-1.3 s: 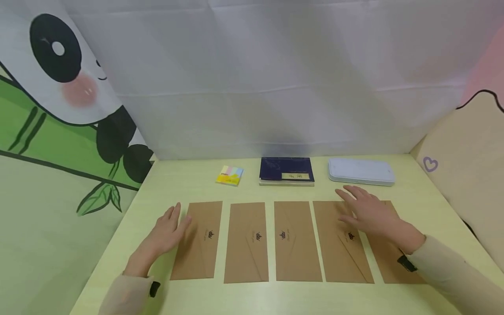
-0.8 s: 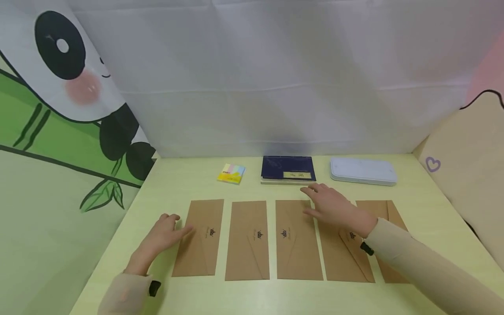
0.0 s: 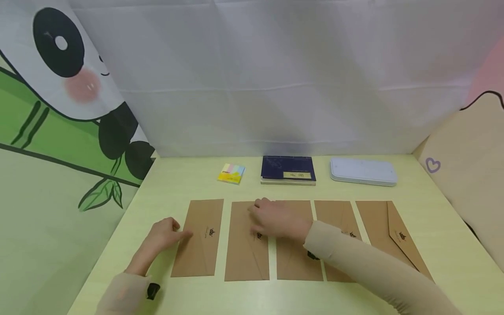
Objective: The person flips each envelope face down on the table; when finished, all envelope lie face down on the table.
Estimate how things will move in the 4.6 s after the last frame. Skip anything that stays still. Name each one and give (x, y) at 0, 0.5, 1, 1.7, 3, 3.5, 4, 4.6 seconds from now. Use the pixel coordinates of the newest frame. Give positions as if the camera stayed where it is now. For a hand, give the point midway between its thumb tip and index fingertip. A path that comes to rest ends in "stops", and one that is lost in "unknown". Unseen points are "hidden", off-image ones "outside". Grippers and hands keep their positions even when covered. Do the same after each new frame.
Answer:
left hand: (178, 231) (179, 230) (180, 230) (182, 229) (184, 227) (182, 226) (177, 227) (179, 219)
right hand: (245, 221) (228, 227) (221, 235) (217, 237) (216, 241) (216, 241) (215, 238) (208, 237)

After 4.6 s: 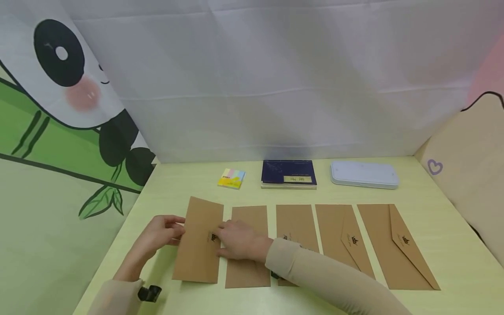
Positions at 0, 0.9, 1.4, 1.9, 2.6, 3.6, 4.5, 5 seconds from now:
left hand: (179, 225) (191, 218) (201, 223) (204, 223) (201, 221) (191, 229) (184, 233) (184, 238)
right hand: (209, 243) (197, 233) (196, 229) (195, 227) (194, 226) (203, 231) (209, 238) (210, 250)

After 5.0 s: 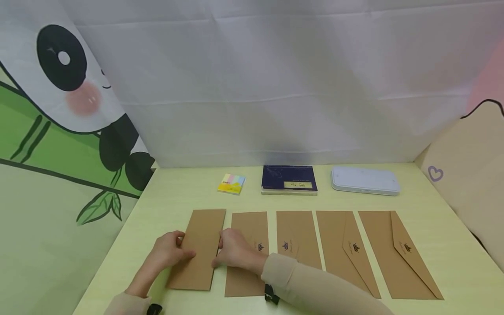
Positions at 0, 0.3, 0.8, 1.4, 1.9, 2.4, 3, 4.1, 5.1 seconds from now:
left hand: (183, 243) (183, 244) (183, 244) (184, 244) (192, 239) (217, 249) (223, 249) (216, 252) (216, 253)
right hand: (210, 256) (210, 256) (210, 255) (210, 254) (216, 246) (239, 244) (255, 239) (255, 236) (256, 235)

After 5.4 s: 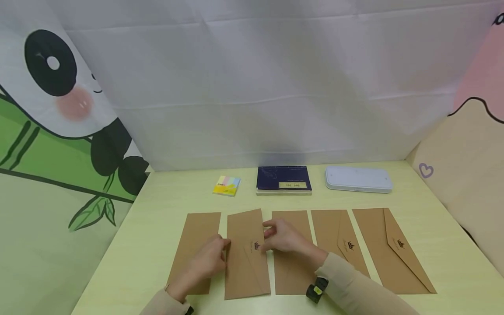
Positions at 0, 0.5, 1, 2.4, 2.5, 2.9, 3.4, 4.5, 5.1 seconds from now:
brown paper envelope: (247, 252) (249, 249) (248, 247) (242, 242) (242, 242) (241, 239) (240, 236) (241, 238) (243, 243)
left hand: (218, 254) (232, 244) (236, 243) (236, 236) (236, 236) (235, 231) (231, 228) (222, 226) (221, 234)
right hand: (255, 236) (260, 229) (255, 231) (236, 241) (236, 240) (235, 236) (234, 232) (243, 237) (248, 242)

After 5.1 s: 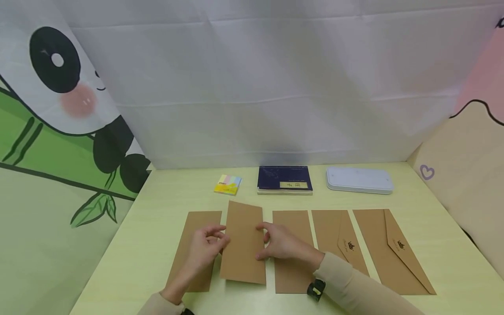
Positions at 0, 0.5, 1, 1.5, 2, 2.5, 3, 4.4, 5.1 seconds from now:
left hand: (222, 233) (224, 240) (226, 248) (226, 251) (226, 253) (232, 248) (247, 248) (264, 258) (265, 259)
right hand: (249, 241) (249, 244) (250, 245) (250, 247) (250, 247) (264, 245) (286, 236) (297, 238) (300, 234)

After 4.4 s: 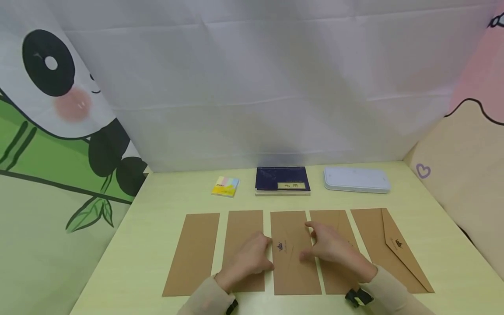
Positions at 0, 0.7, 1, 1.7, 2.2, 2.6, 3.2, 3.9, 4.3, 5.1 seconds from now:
brown paper envelope: (293, 251) (293, 250) (295, 249) (295, 247) (294, 246) (292, 245) (287, 244) (286, 242) (286, 244) (288, 247)
left hand: (263, 260) (264, 260) (266, 259) (280, 250) (281, 243) (283, 240) (281, 230) (277, 229) (272, 227) (265, 232)
right hand: (295, 239) (298, 235) (302, 232) (300, 228) (291, 238) (286, 242) (281, 239) (279, 237) (280, 240) (286, 245)

